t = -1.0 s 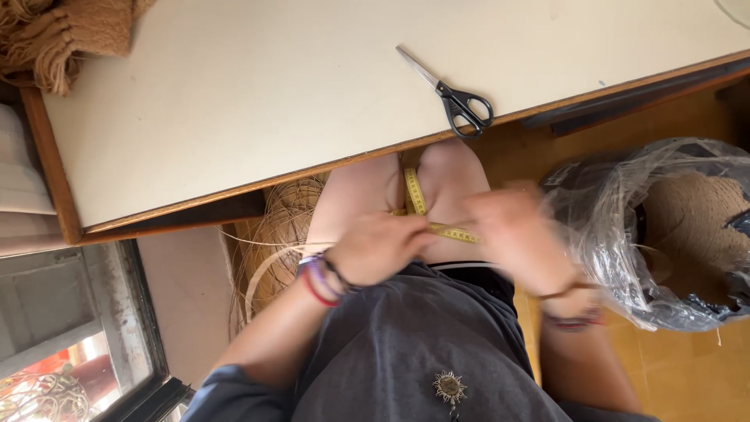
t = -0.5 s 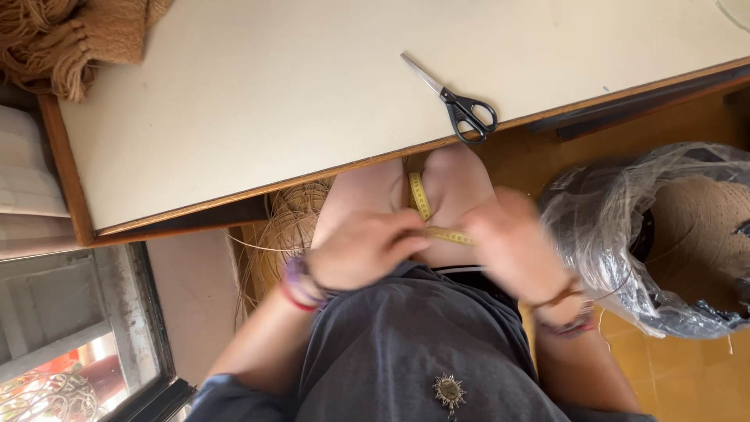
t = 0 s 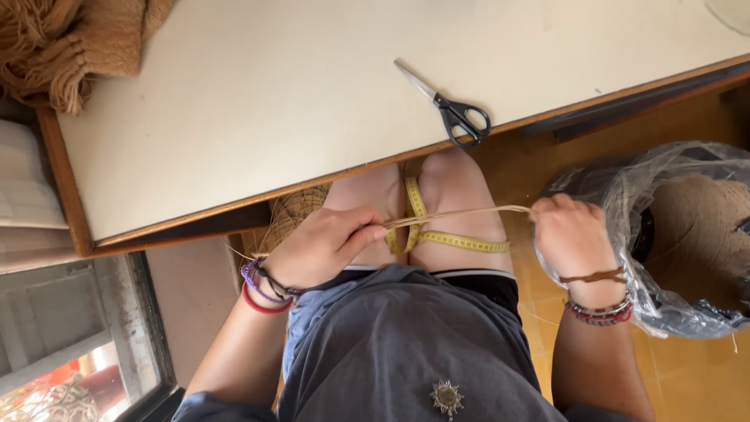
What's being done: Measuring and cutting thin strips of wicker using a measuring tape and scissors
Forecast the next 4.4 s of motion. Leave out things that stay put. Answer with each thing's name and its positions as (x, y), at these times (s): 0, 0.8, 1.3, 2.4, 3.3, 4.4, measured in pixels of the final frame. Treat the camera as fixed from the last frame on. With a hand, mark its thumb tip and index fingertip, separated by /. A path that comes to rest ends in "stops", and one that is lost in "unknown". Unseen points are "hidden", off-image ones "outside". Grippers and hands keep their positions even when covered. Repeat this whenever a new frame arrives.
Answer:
bundle of thin wicker strips: (451, 213) (445, 217) (437, 234) (444, 236) (446, 238) (448, 242)
left hand: (390, 232)/(393, 235) (384, 229)/(383, 233) (417, 241)/(410, 244) (412, 240)/(406, 239) (414, 229)/(415, 219) (407, 218)/(409, 209)
right hand: (449, 237)/(454, 224) (510, 220)/(509, 209) (477, 231)/(479, 227) (481, 247)/(468, 245) (470, 246)/(459, 254) (473, 248)/(467, 260)

